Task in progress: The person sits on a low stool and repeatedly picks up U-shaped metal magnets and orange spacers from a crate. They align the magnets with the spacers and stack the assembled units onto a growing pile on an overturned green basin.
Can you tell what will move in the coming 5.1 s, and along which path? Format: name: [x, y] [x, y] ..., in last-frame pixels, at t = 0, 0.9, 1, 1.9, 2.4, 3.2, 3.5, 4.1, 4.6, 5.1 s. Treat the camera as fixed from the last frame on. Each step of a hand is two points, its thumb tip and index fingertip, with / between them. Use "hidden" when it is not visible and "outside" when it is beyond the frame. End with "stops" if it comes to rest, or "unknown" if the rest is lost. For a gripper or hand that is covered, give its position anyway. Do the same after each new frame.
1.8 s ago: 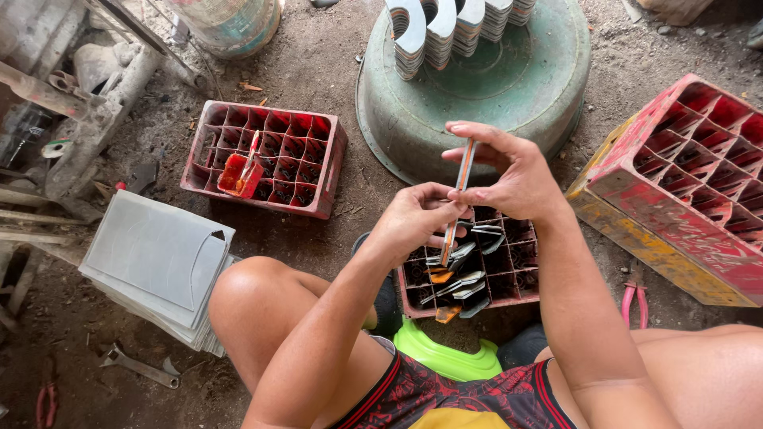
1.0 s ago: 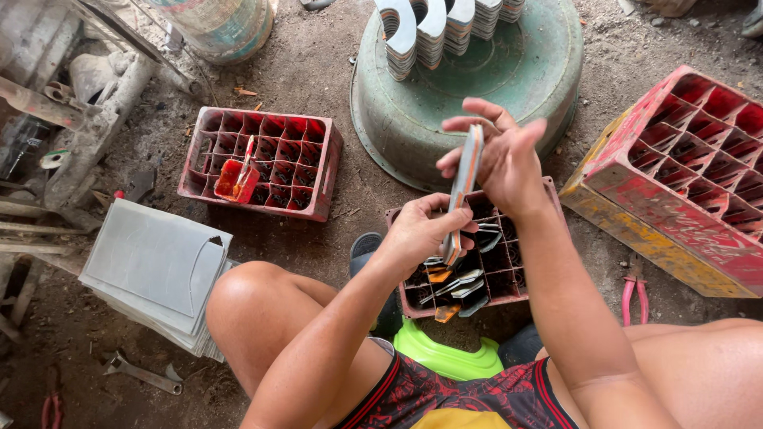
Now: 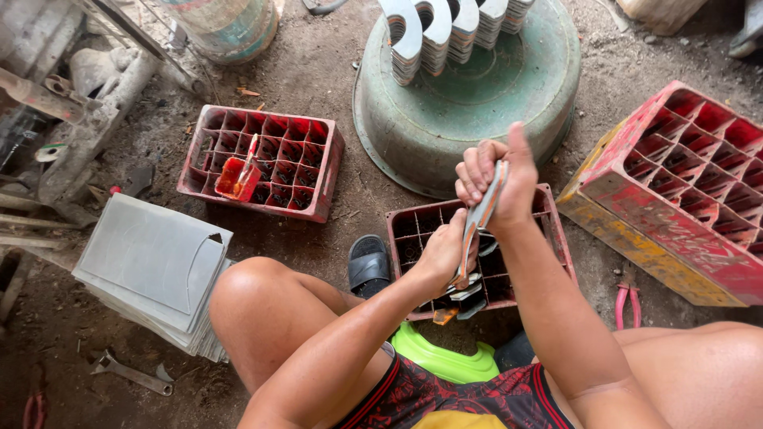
grey and orange layered U-shaped unit: [478, 217] [438, 147] [461, 124] outside outside hidden hidden hidden hidden hidden
grey U-shaped plate: hidden hidden hidden hidden hidden hidden hidden hidden [433, 272] [418, 201]
left hand: [461, 209]/[468, 247] [415, 145]/[447, 182] [434, 142]/[427, 166] [471, 206]/[446, 182] [471, 196]/[444, 177] [404, 248]/[407, 243] [403, 263]/[398, 254] [422, 272]/[417, 275] [426, 277]/[427, 271] [405, 159]/[402, 171]
right hand: [528, 120]/[498, 176] [432, 176]/[433, 160] [452, 150]/[454, 136] outside outside [455, 222]/[456, 217] [446, 249]/[447, 242] [443, 287]/[448, 286] [435, 287]/[438, 285] [438, 277]/[424, 267]

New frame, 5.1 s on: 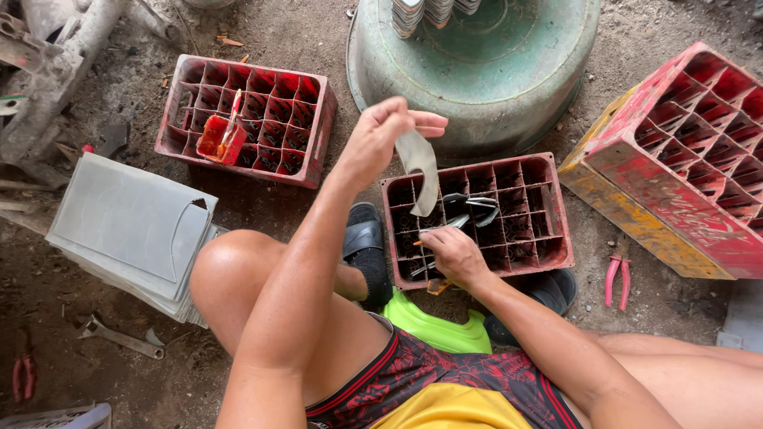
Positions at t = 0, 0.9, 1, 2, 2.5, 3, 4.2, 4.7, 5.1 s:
grey U-shaped plate: [422, 164] [462, 170] [465, 169] [474, 168] [481, 160] [481, 170] [493, 169] [494, 173] [495, 181]
orange U-shaped spacer: [421, 243] [503, 146] [501, 146] [482, 168] [487, 161] [485, 170] [498, 169] [500, 176] [499, 182]
left hand: [410, 117]/[406, 130] [481, 158]/[459, 100] [484, 161]/[464, 99] [482, 173]/[488, 133] [490, 180]/[481, 135] [483, 188]/[484, 173] [495, 192]/[504, 189] [495, 193]/[516, 191] [474, 171]/[502, 200]
right hand: [436, 244]/[422, 235] [525, 122]/[515, 86] [530, 124]/[515, 90] [497, 139]/[485, 111] [499, 127]/[499, 105] [476, 172]/[499, 87] [509, 124]/[501, 108] [494, 131]/[497, 116] [506, 127]/[501, 116]

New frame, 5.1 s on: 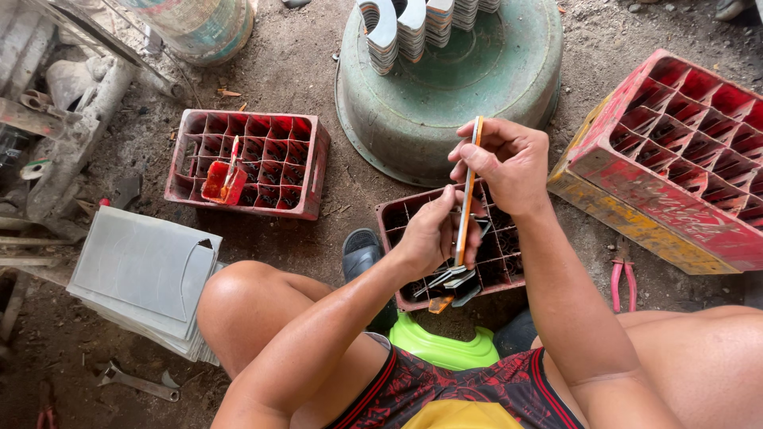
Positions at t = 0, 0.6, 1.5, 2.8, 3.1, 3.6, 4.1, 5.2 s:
grey U-shaped plate: [465, 194] [470, 215] [354, 140] [443, 174] [443, 174] [445, 177] [449, 182] [454, 196]
orange U-shaped spacer: [469, 194] [473, 215] [359, 136] [449, 174] [449, 174] [451, 177] [453, 182] [457, 196]
grey U-shaped plate: hidden hidden [443, 227] [455, 171] [453, 172] [454, 176] [458, 182] [461, 196]
left hand: [446, 187]/[477, 211] [462, 212]/[463, 244] [370, 138]/[380, 138] [445, 188]/[447, 167] [446, 189]/[448, 168] [447, 191]/[450, 168] [455, 198]/[457, 190] [458, 210]/[461, 217]
right hand: [465, 144]/[461, 135] [516, 117]/[492, 165] [429, 252]/[429, 253] [457, 143]/[452, 110] [454, 145]/[450, 113] [452, 150]/[448, 115] [457, 147]/[453, 125] [453, 194]/[454, 143]

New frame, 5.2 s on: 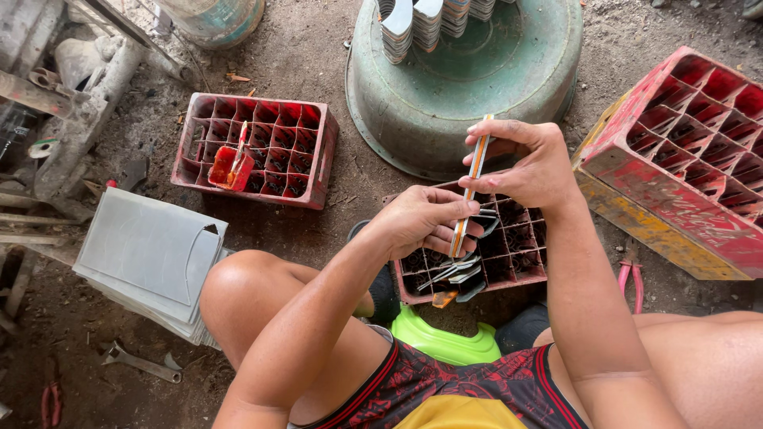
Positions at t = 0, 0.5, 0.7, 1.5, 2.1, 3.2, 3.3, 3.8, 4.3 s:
grey U-shaped plate: [467, 188] [482, 202] [472, 210] [471, 208] [478, 168] outside outside outside outside
orange U-shaped spacer: [471, 188] [488, 202] [477, 211] [476, 208] [479, 163] outside outside hidden hidden
grey U-shaped plate: [475, 188] [491, 202] [481, 211] [480, 208] [486, 169] outside outside outside outside
left hand: [471, 203]/[474, 210] [484, 210]/[480, 229] [464, 190]/[475, 236] [466, 194]/[467, 234] [455, 173]/[461, 195] [466, 130]/[428, 129] [491, 140]/[449, 133] [501, 169]/[460, 141] [498, 156]/[458, 128]
right hand: [467, 186]/[471, 133] [548, 102]/[503, 148] [532, 111]/[498, 156] [530, 104]/[495, 156] [558, 88]/[504, 140] [487, 11]/outside outside outside outside

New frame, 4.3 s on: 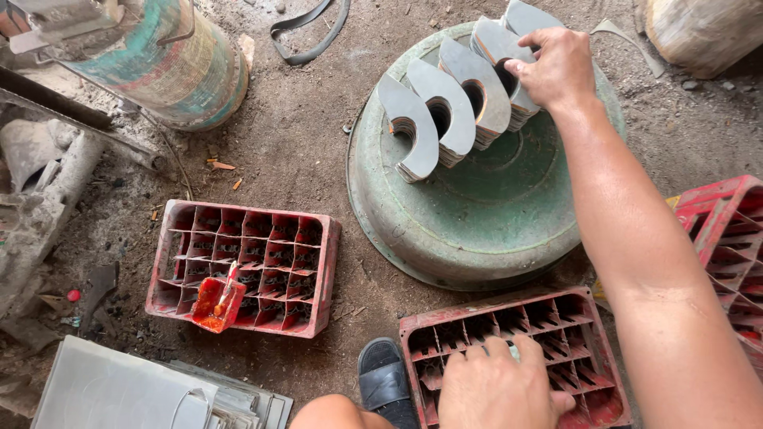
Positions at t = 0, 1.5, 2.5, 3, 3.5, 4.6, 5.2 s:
dark grey U-shaped plate: hidden hidden [478, 375] [480, 390] [470, 377] outside outside
left hand: [571, 412]/[509, 343] [476, 408]/[474, 400] [465, 378]/[461, 362] [468, 393]/[461, 390] [449, 380]/[448, 374] outside outside
right hand: [512, 63]/[525, 42] [499, 425]/[497, 415] [495, 392]/[481, 382] [491, 423]/[476, 416] outside outside/[543, 422] outside/[531, 421]

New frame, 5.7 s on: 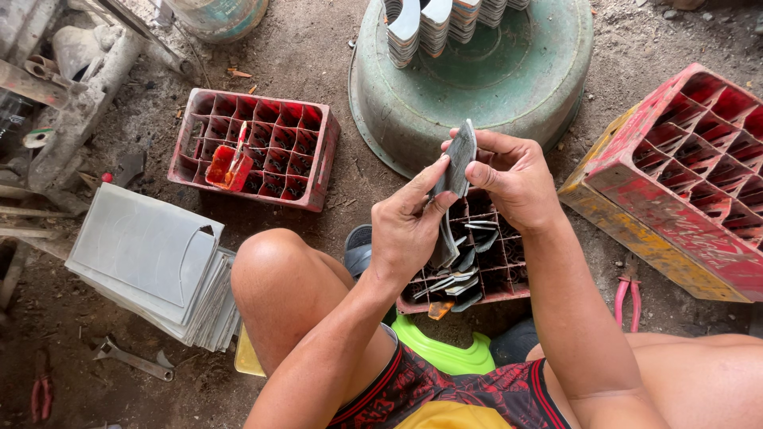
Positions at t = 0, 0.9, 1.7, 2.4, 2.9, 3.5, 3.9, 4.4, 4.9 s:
dark grey U-shaped plate: [451, 188] [456, 197] [448, 204] [443, 206] [460, 203] [481, 215] [482, 223] [373, 179] [375, 175]
light grey U-shaped plate: [458, 187] [460, 197] [451, 204] [446, 206] [463, 203] [486, 215] [487, 223] [377, 179] [378, 174]
grey U-shaped plate: hidden hidden hidden hidden hidden hidden hidden [453, 244] [451, 216]
left hand: [454, 194]/[443, 156] [458, 211]/[448, 186] [448, 210]/[453, 200] [445, 207]/[450, 208] [463, 219]/[470, 228] [471, 238]/[465, 234] [460, 212]/[465, 258] [373, 180]/[385, 175] [383, 176]/[392, 161]
right hand: [469, 168]/[458, 136] [459, 158]/[462, 125] [449, 188]/[452, 129] [447, 179]/[446, 143] [460, 193]/[462, 133] [537, 131]/[502, 150] [519, 135]/[498, 191] [467, 245]/[447, 231] [458, 206]/[462, 203]

